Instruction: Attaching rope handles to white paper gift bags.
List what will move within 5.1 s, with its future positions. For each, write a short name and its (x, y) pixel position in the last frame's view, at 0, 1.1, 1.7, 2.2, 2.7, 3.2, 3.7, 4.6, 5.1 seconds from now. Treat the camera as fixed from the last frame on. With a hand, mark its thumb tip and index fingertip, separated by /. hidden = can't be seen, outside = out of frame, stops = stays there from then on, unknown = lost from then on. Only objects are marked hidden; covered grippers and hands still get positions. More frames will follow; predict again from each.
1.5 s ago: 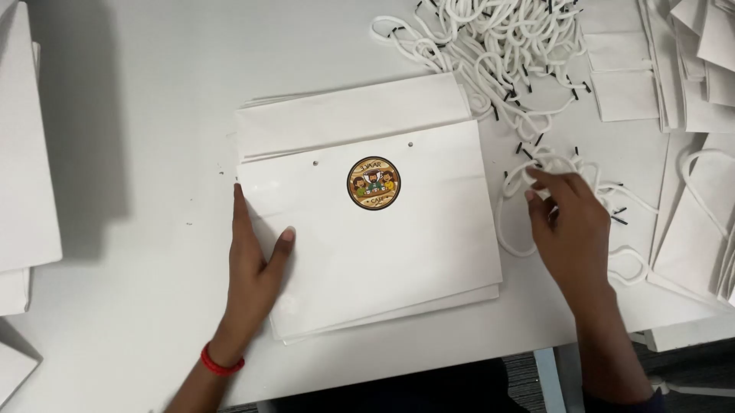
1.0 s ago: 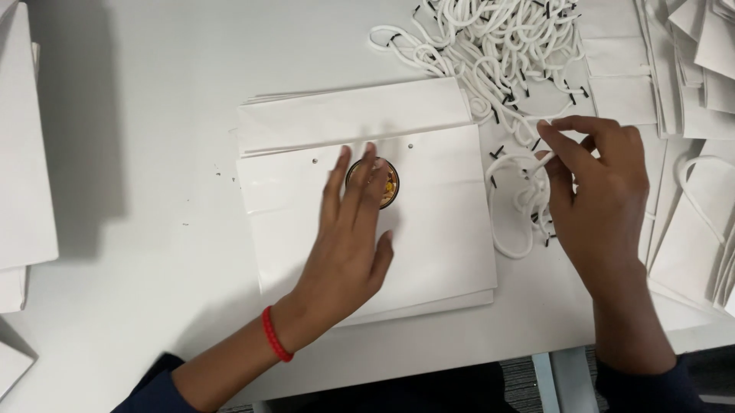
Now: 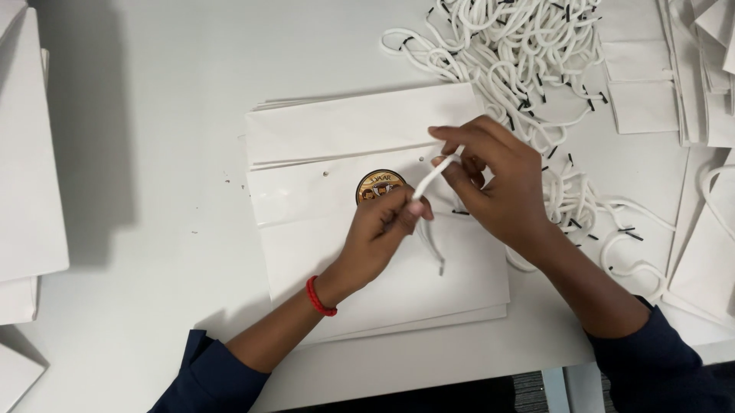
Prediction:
white rope handle with black tips: (423, 189) (397, 177) (463, 239) (458, 239) (448, 246) (447, 249) stops
left hand: (428, 210)/(427, 223) (389, 185)/(401, 209) (421, 183)/(408, 136) (413, 182)/(413, 155) (399, 183)/(414, 159) (400, 183)/(414, 158) (403, 182)/(415, 158) (403, 182)/(417, 171) (399, 183)/(414, 176)
right hand: (439, 168)/(432, 143) (446, 214)/(454, 193) (456, 154)/(455, 148) (436, 169)/(436, 167) (432, 170)/(430, 169) (430, 168)/(439, 169) (425, 172)/(435, 171) (434, 174)/(433, 158) (434, 174)/(419, 159)

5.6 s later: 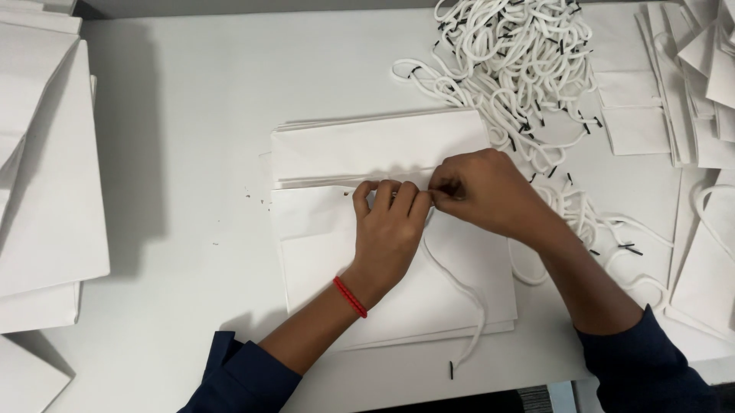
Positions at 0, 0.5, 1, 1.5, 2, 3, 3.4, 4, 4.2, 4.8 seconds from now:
white paper bag with round logo: (394, 255) (394, 256) (393, 252) (393, 251) (392, 270) (398, 276) (399, 274) (399, 271) stops
white rope handle with black tips: (454, 279) (458, 282) (436, 271) (449, 272) (478, 279) (425, 282) (398, 267) stops
left hand: (415, 205)/(425, 198) (411, 208)/(417, 189) (415, 219)/(427, 192) (429, 233)/(441, 190) (452, 291)/(436, 280) (354, 229)/(343, 209) (358, 224)/(332, 186) (351, 225)/(337, 205) (355, 224)/(332, 190) (351, 218)/(347, 204)
right hand: (435, 199)/(436, 191) (437, 211)/(455, 211) (428, 210)/(443, 197) (447, 276)/(452, 276) (564, 250)/(564, 245) (401, 239)/(402, 232) (361, 206)/(365, 205) (357, 212)/(371, 212) (362, 211)/(373, 211) (361, 212)/(380, 221)

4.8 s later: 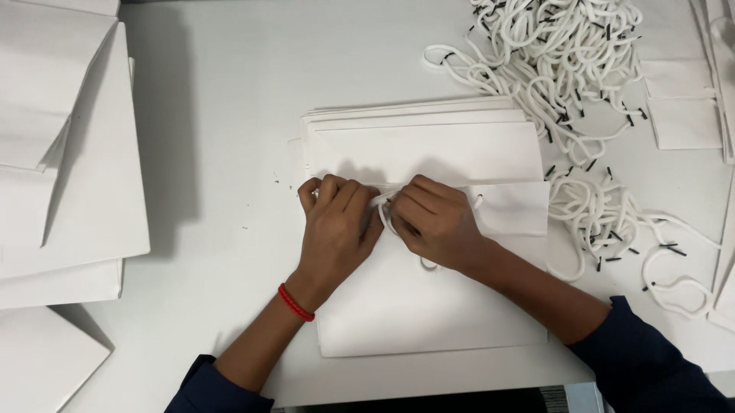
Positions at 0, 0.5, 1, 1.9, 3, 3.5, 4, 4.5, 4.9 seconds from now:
white paper bag with round logo: (431, 267) (435, 264) (434, 267) (437, 274) (437, 279) (437, 292) (406, 188) (425, 193) (426, 189)
white rope handle with black tips: (428, 265) (429, 257) (426, 255) (428, 267) (424, 196) stops
left hand: (377, 211)/(374, 197) (371, 210)/(376, 203) (377, 208)/(377, 204) (380, 207)/(377, 209) (389, 225)/(387, 224) (399, 234)/(395, 237) (440, 255)/(442, 236) (402, 261)/(422, 222) (399, 247)/(416, 230)
right hand: (389, 206)/(407, 217) (397, 208)/(387, 201) (408, 208)/(391, 200) (404, 207)/(415, 208) (455, 234)/(460, 196) (466, 255)/(462, 227) (482, 225)/(512, 158) (456, 319)/(445, 230) (501, 251)/(486, 237)

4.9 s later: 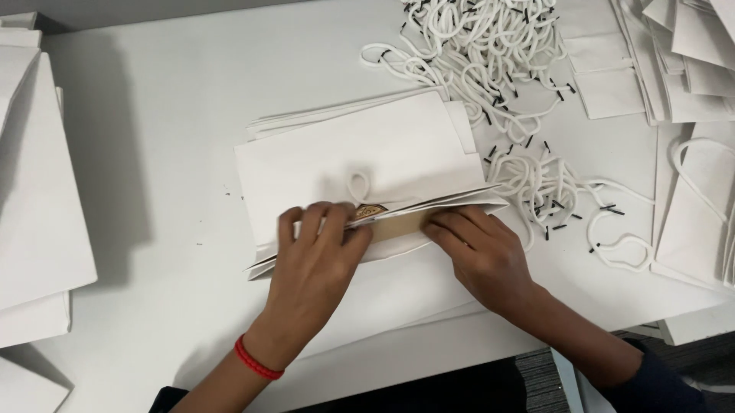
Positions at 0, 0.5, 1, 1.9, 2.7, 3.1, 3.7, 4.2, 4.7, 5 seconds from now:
white paper bag with round logo: (367, 184) (375, 249) (378, 274) (381, 276) (378, 273) (379, 274) (366, 201) (370, 204) (366, 199) (365, 194)
white rope handle with black tips: (513, 206) (515, 220) (517, 229) (422, 214) (440, 221) (430, 211) (490, 273) (515, 291) (435, 309) (396, 313)
left hand: (348, 243)/(361, 224) (419, 231)/(408, 216) (420, 212)/(386, 208) (419, 216)/(397, 215) (422, 220)/(398, 222) (422, 221)/(398, 219) (453, 269)/(476, 238) (405, 337)/(423, 310) (326, 302)/(336, 287) (321, 256)/(324, 250)
right hand: (447, 234)/(431, 223) (464, 222)/(464, 212) (507, 206)/(499, 200) (430, 204)/(429, 203) (427, 197)/(428, 191) (430, 230)/(443, 219) (484, 282)/(491, 260) (615, 249)/(623, 246) (458, 301)/(432, 289) (412, 312)/(401, 300)

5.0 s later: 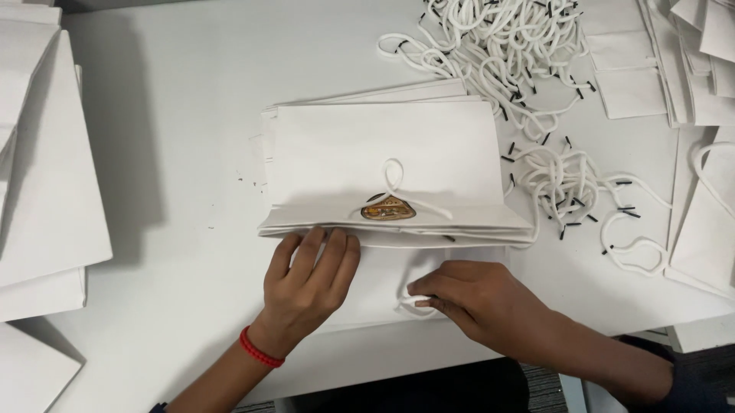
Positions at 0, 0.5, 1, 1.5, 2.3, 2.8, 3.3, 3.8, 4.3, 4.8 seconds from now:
white paper bag with round logo: (390, 181) (400, 211) (389, 214) (385, 215) (386, 218) (383, 218) (389, 220) (399, 219) (410, 192) (421, 191)
white rope handle with black tips: (413, 303) (413, 229) (401, 246) (407, 244) (449, 214) (406, 257) (407, 268) (416, 244) (428, 261) outside
left hand: (342, 241)/(346, 235) (353, 175)/(353, 170) (344, 178)/(352, 173) (346, 182)/(352, 176) (334, 193)/(351, 184) (361, 196)/(359, 189) (361, 200)/(358, 203) (349, 205)/(357, 201) (362, 223)/(357, 223) (351, 265)/(330, 227)
right hand: (430, 303)/(420, 291) (375, 221)/(353, 199) (390, 203)/(358, 177) (375, 191)/(375, 188) (353, 195)/(370, 204) (374, 181)/(375, 173) (373, 203)/(376, 200) (382, 257)/(356, 228) (413, 294)/(391, 271) (526, 242)/(539, 232)

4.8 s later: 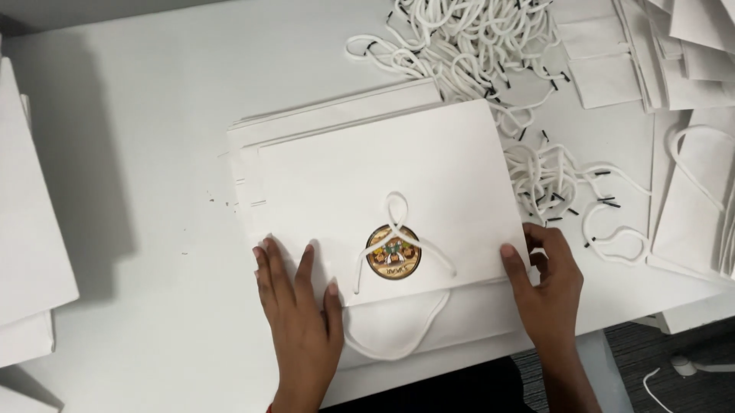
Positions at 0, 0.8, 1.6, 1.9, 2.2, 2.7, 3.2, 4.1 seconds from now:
white paper bag with round logo: (388, 212) outside outside stops
white rope handle with black tips: hidden (599, 171) (580, 163) (646, 132) (599, 170) stops
white rope handle with black tips: hidden (557, 177) (557, 177) (557, 177) (557, 177) (548, 174) (670, 127) (370, 186)
left hand: (332, 285)/(306, 248) (410, 298)/(400, 259) (432, 316)/(428, 260) (413, 312)/(412, 259) (410, 291)/(420, 255) (434, 303)/(451, 273) (456, 260)/(459, 205) (383, 175)/(409, 201)
right hand: (507, 243)/(519, 231) outside (561, 194)/(579, 154) (673, 131)/(677, 120) outside/(731, 101) (558, 174)/(548, 168) (704, 99)/(692, 77) (507, 212)/(504, 203)

